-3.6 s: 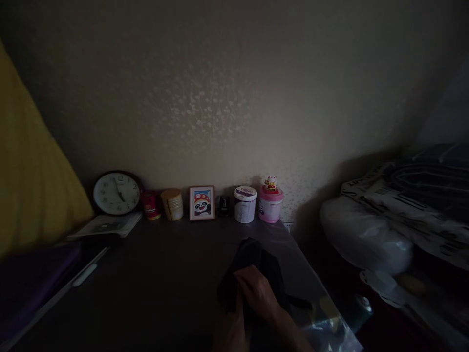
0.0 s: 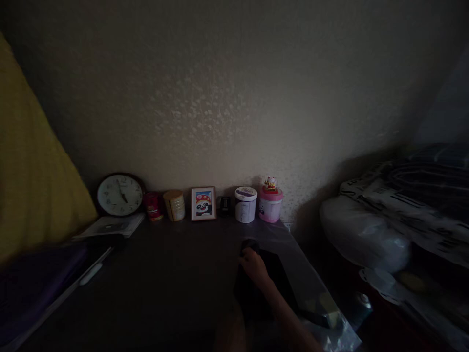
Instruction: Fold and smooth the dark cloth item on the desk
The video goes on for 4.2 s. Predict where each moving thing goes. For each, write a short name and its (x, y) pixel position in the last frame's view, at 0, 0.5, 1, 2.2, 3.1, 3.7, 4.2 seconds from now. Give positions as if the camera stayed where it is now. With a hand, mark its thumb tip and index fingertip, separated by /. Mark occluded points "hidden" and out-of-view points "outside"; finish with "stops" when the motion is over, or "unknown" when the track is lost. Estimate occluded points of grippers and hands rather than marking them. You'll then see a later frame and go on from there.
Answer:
right hand: (242, 259)/(240, 254) (240, 262)/(238, 260) (243, 272)/(237, 275) (289, 269)/(285, 278) (243, 265)/(245, 255) (240, 264)/(238, 263) (243, 275)/(236, 277)

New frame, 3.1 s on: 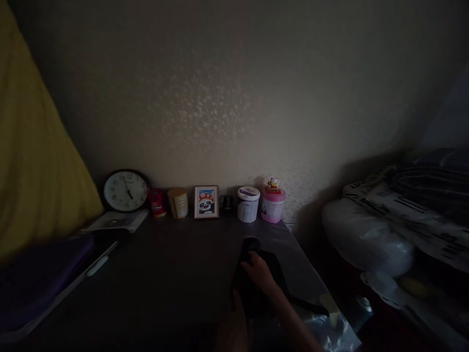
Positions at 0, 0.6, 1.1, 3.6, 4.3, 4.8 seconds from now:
left hand: (252, 320)/(242, 306) (250, 329)/(242, 287) (245, 326)/(236, 286) unknown
right hand: (245, 263)/(246, 253) (242, 262)/(239, 261) (245, 273)/(237, 274) (239, 266)/(236, 269) (245, 253)/(239, 253) (253, 253)/(248, 248)

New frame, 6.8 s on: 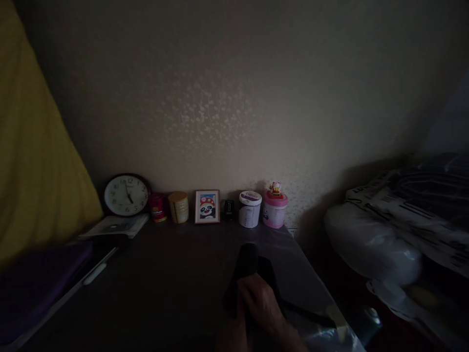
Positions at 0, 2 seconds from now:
left hand: (244, 330)/(239, 294) (244, 335)/(237, 312)

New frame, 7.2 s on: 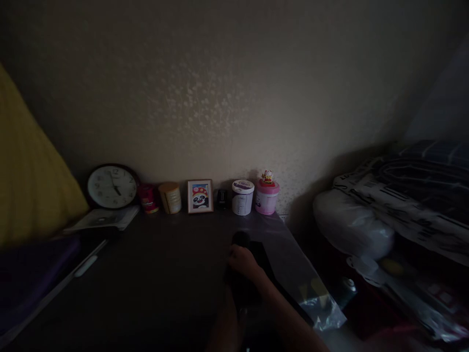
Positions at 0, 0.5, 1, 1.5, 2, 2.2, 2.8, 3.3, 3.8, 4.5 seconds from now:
left hand: (243, 301)/(236, 289) (243, 305)/(236, 290) (237, 310)/(230, 282) (238, 308)/(227, 281) stops
right hand: (231, 259)/(228, 255) (230, 258)/(226, 257) (236, 271)/(228, 273) (255, 234)/(250, 233) (262, 247)/(259, 248) (258, 250)/(257, 249) (241, 252)/(241, 242) (235, 256)/(229, 255) (230, 268)/(221, 264) (234, 238)/(230, 237)

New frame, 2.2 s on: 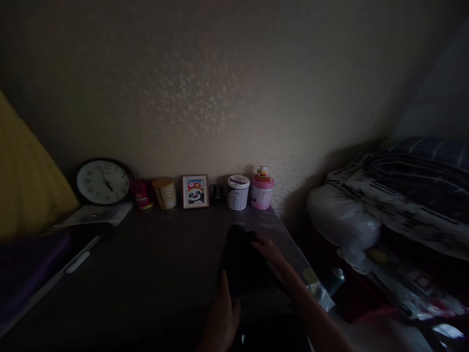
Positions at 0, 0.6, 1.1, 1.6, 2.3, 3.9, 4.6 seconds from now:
black cloth folding umbrella: (244, 265) (241, 265) (239, 266) (239, 268) (236, 267) (236, 267) (232, 263)
right hand: (254, 243)/(252, 241) (237, 245)/(237, 235) (230, 249)/(225, 248) (226, 260)/(217, 256) (230, 232)/(226, 231) unknown

